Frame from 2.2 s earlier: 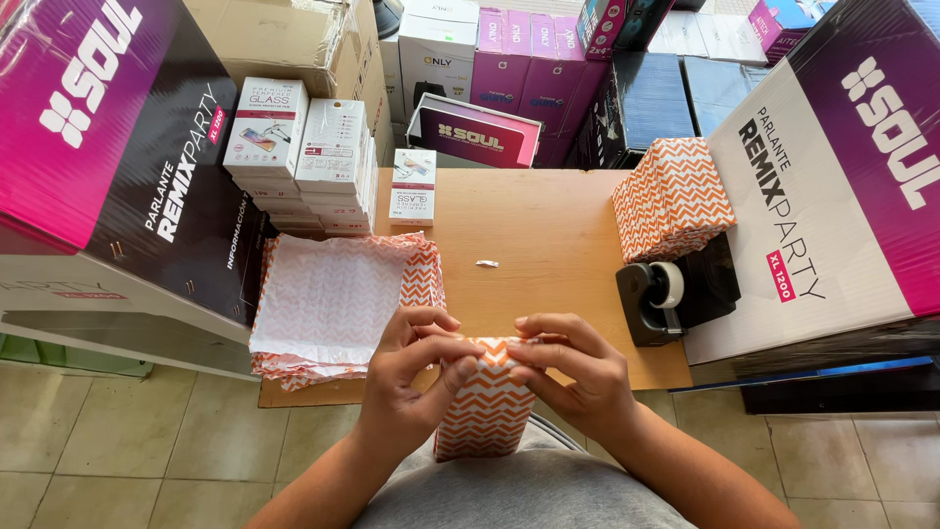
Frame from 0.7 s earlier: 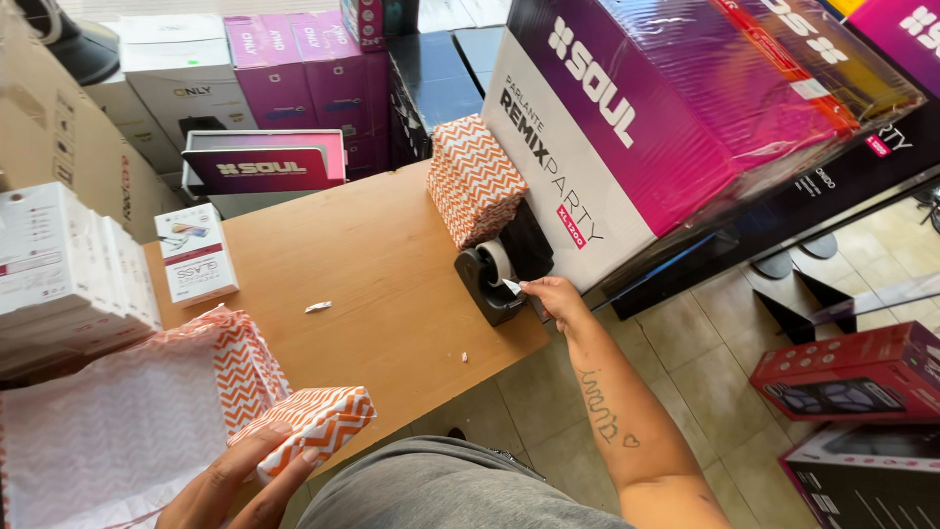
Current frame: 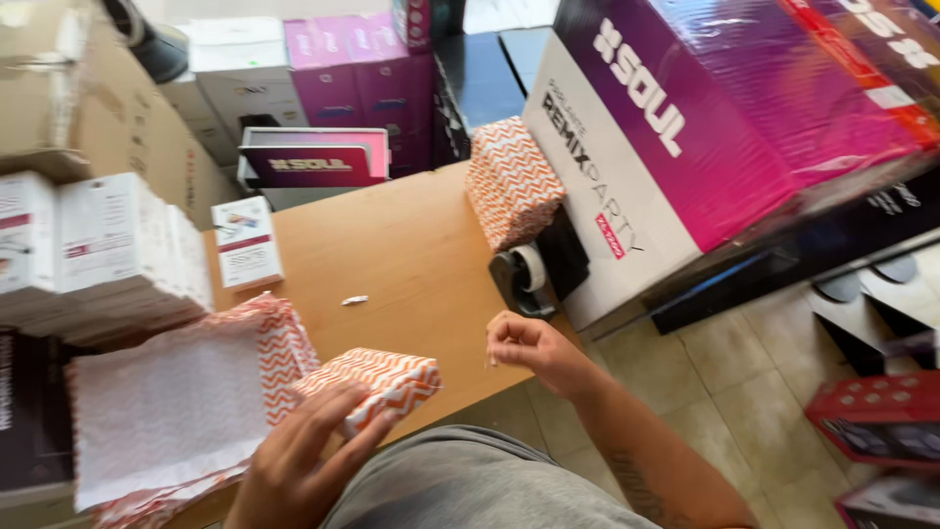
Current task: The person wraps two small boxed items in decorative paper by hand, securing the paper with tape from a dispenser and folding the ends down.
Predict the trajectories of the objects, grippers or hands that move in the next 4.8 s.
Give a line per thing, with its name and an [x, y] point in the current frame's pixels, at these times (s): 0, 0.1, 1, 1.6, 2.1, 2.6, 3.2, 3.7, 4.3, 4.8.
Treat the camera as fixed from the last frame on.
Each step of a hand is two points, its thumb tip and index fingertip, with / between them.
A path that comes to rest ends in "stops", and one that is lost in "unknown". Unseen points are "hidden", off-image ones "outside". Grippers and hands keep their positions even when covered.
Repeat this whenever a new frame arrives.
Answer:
small box wrapped in orange chevron paper: [367, 385] [372, 383] [309, 437] [326, 365] [432, 312] [454, 238] [464, 227] [458, 217] stops
left hand: [365, 432]/[387, 410] [366, 434]/[392, 414] [294, 501]/[306, 482] [325, 491]/[357, 466] [412, 329]/[406, 309] [442, 237]/[440, 242] [458, 176]/[448, 166] [475, 157]/[452, 150] [319, 425]/[327, 417] outside/[192, 521]
right hand: [494, 339]/[492, 343] [467, 377]/[470, 375] [314, 469]/[300, 457] [388, 411]/[370, 369] [494, 409]/[500, 361] [570, 424]/[562, 408] [567, 406]/[558, 397] unknown

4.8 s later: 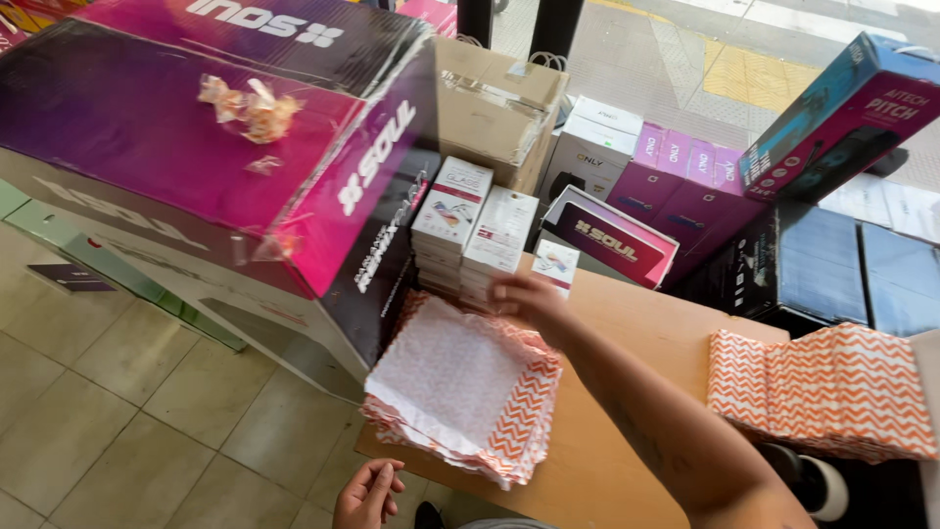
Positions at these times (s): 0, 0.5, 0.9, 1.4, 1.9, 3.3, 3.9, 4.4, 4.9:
white tempered glass box: [452, 201] [449, 202] [553, 287] [672, 408] [737, 463] [688, 427] [721, 444] [779, 465] [679, 447]
orange chevron wrapping paper sheet: [463, 382] [463, 382] [464, 384] [457, 382] [446, 373] [632, 407] [664, 426] [718, 435] [636, 450]
left hand: [388, 466]/[403, 467] [347, 439]/[361, 435] [385, 396]/[360, 416] [364, 394]/[358, 409] [348, 379]/[349, 375] [561, 411]/[564, 383] [522, 487]/[511, 424] [544, 461]/[538, 452] [586, 516]/[592, 507]
right hand: [491, 299]/[484, 290] [450, 220]/[456, 223] [556, 318]/[557, 299] [676, 444]/[680, 429] [737, 500]/[738, 493] [698, 474]/[714, 437] [739, 481]/[736, 448] [783, 501]/[800, 475] [695, 471]/[690, 448]

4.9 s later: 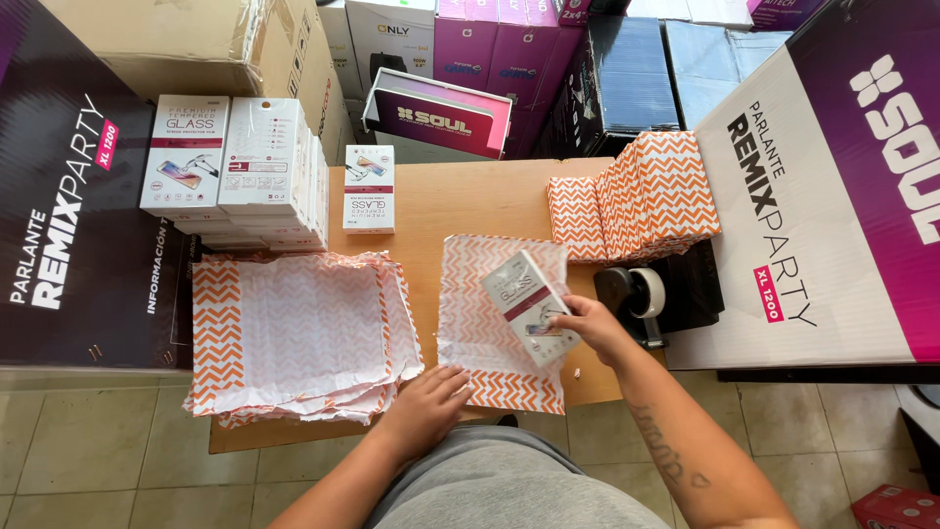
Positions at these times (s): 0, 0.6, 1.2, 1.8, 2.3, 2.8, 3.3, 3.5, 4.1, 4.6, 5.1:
white tempered glass box: [530, 307] [500, 347] [498, 346] [503, 338] [500, 350] [503, 355] [504, 355] [503, 355] [512, 358] stops
orange chevron wrapping paper sheet: [501, 323] [483, 314] [496, 320] [498, 321] [497, 328] [499, 332] stops
left hand: [463, 404]/[466, 394] [466, 407]/[478, 390] [470, 394]/[464, 398] [462, 362]/[457, 357] [462, 373]/[467, 336] [459, 388]/[469, 339] [459, 390]/[466, 342] [462, 390]/[466, 347] [484, 391]/[474, 352] stops
right hand: [549, 322]/[544, 302] [520, 338]/[511, 320] [515, 333]/[508, 317] [529, 344]/[520, 319] [536, 360]/[522, 329] [535, 370]/[523, 329] [542, 367]/[528, 330] [546, 364]/[527, 330] [564, 349]/[549, 318] [567, 375]/[547, 344] [559, 383]/[550, 347]

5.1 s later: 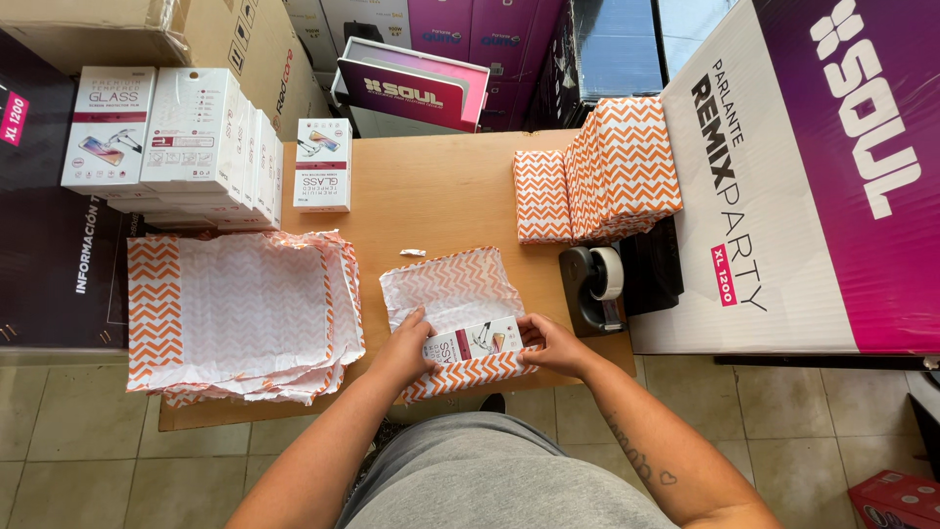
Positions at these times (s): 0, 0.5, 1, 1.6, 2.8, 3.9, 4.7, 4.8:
left hand: [436, 372]/[433, 339] [430, 370]/[431, 338] [452, 373]/[443, 334] [449, 372]/[438, 337] [448, 368]/[438, 335] [453, 372]/[440, 336] [457, 365]/[441, 337] [457, 365]/[440, 337]
right hand: [518, 364]/[512, 327] [508, 357]/[511, 324] [504, 357]/[511, 326] [606, 322]/[616, 311] [567, 360]/[568, 366] [465, 355]/[469, 352] [465, 353]/[482, 350] [464, 354]/[489, 347]

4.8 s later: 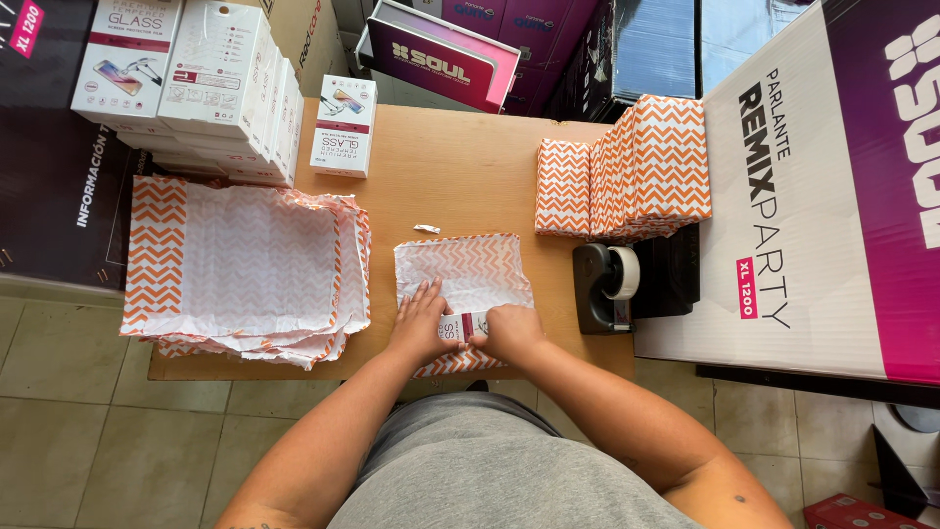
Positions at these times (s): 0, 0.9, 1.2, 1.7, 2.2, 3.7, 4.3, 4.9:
white tempered glass box: [473, 326] [475, 325] [476, 326] [477, 327] [479, 329] [461, 344] stops
orange chevron wrapping paper sheet: [466, 300] [466, 300] [465, 301] [467, 302] [469, 305] [470, 318] [470, 316] [475, 324]
right hand: [471, 336]/[497, 332] [497, 349]/[489, 351] [488, 358]/[476, 356] [495, 362]/[478, 351] [498, 362]/[485, 350] [488, 381]/[467, 328] [484, 391]/[467, 325] [489, 379]/[468, 325]

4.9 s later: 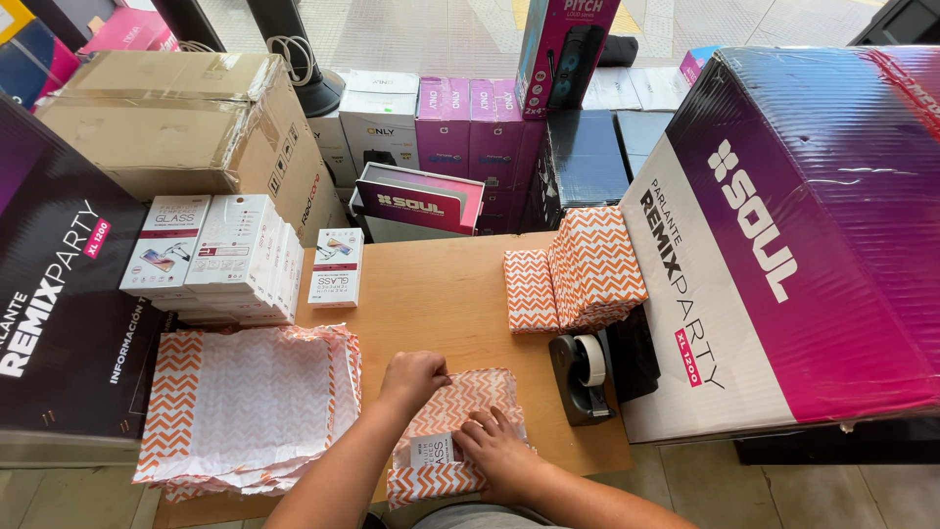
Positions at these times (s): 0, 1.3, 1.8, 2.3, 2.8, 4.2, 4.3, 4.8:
white tempered glass box: [451, 448] [439, 438] [433, 435] [440, 449] [433, 437] [436, 434] stops
orange chevron wrapping paper sheet: [461, 432] [442, 433] stops
left hand: [450, 378]/[438, 376] [432, 402]/[422, 405] [417, 396]/[414, 375] [428, 401]/[429, 391] [424, 402]/[423, 399] [414, 433]/[421, 428] [415, 431]/[421, 427] [417, 448]/[427, 431]
right hand: [480, 490]/[452, 433] [467, 451]/[450, 433] [456, 452]/[440, 436] [451, 450]/[436, 441] [452, 464]/[425, 414] [454, 444]/[441, 393] [458, 442]/[447, 410] [455, 428]/[444, 417]

